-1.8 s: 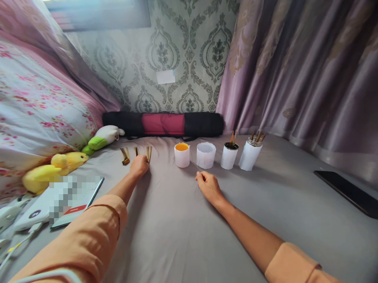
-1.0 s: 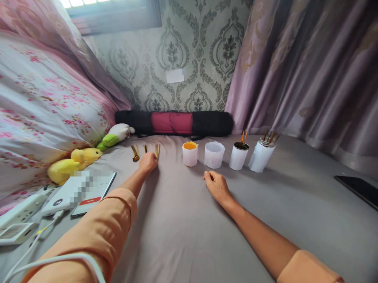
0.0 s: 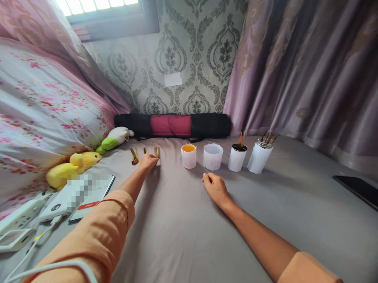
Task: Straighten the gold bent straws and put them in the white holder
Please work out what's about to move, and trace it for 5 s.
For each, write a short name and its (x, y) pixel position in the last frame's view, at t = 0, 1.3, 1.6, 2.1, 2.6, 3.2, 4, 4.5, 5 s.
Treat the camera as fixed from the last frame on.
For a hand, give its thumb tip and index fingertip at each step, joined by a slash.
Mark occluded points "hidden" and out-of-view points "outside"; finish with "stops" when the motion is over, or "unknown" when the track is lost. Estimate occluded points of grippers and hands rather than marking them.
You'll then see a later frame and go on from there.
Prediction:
gold straw: hidden (164, 157) (166, 159) (169, 162) (171, 163) (173, 162) (180, 155) (189, 156) (199, 160)
left hand: (158, 160)/(159, 160) (168, 163)/(167, 161) (171, 165)/(171, 163) (177, 171)/(177, 167) (181, 173)/(182, 171) (183, 176)/(184, 172) (184, 179)/(187, 172) (185, 180)/(191, 175) (187, 183)/(193, 177)

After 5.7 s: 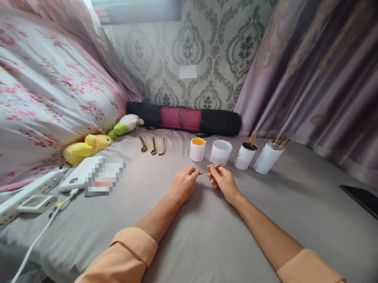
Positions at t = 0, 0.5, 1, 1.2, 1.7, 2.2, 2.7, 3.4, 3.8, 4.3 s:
left hand: (195, 177)/(201, 174) (196, 175)/(202, 174) (196, 175)/(202, 174) (197, 174)/(200, 172) (198, 171)/(199, 172) (199, 173)/(202, 176) (201, 179)/(205, 180) (204, 183)/(206, 182) stops
right hand: (212, 167)/(208, 168) (212, 168)/(208, 169) (213, 168)/(209, 169) (214, 167)/(211, 168) (215, 166)/(213, 168) (214, 167)/(212, 169) (214, 168)/(211, 171) (215, 170)/(213, 173) (215, 170)/(212, 172) (223, 166)/(220, 168)

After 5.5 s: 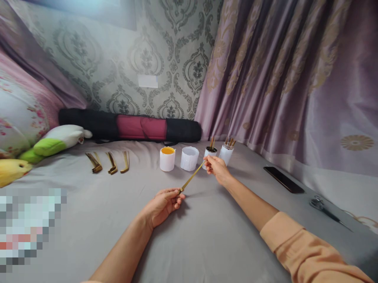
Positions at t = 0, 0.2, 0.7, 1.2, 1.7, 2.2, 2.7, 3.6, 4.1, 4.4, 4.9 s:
gold straw: (193, 175) (193, 175) (193, 176) (198, 170) (214, 158) (227, 144) (230, 136) (217, 137) (213, 141) (212, 144) (210, 144)
left hand: (180, 192)/(182, 191) (180, 192)/(182, 191) (180, 191)/(181, 190) (178, 190)/(181, 188) (175, 188)/(178, 185) stops
right hand: (207, 156)/(205, 159) (207, 157)/(205, 161) (208, 159)/(207, 162) (214, 155)/(214, 158) (232, 144)/(231, 146) (249, 132)/(246, 134) (249, 121)/(245, 124) (222, 126)/(219, 128) (213, 130)/(212, 132) (212, 133)/(210, 135) (209, 137)/(207, 138)

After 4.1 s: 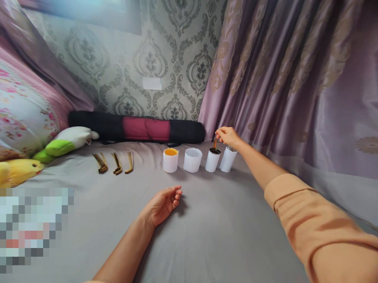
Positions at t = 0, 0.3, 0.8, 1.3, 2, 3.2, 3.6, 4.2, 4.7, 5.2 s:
right hand: (217, 132)/(215, 134) (215, 134)/(213, 137) (213, 138)/(211, 140) (212, 138)/(211, 139) (215, 137)/(213, 137) (218, 135)/(216, 135) (220, 136)/(218, 136) (221, 149)/(219, 156) (201, 168)/(200, 175) (185, 173)/(184, 182)

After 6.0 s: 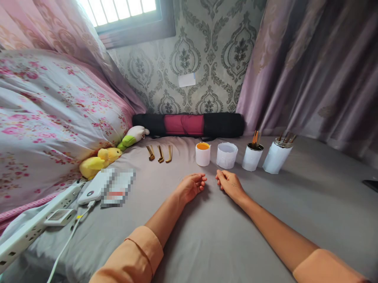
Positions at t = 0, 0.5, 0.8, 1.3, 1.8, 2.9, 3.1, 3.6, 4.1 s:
left hand: (203, 177)/(204, 175) (197, 166)/(195, 167) (190, 162)/(189, 164) (173, 160)/(174, 160) (170, 157)/(171, 158) stops

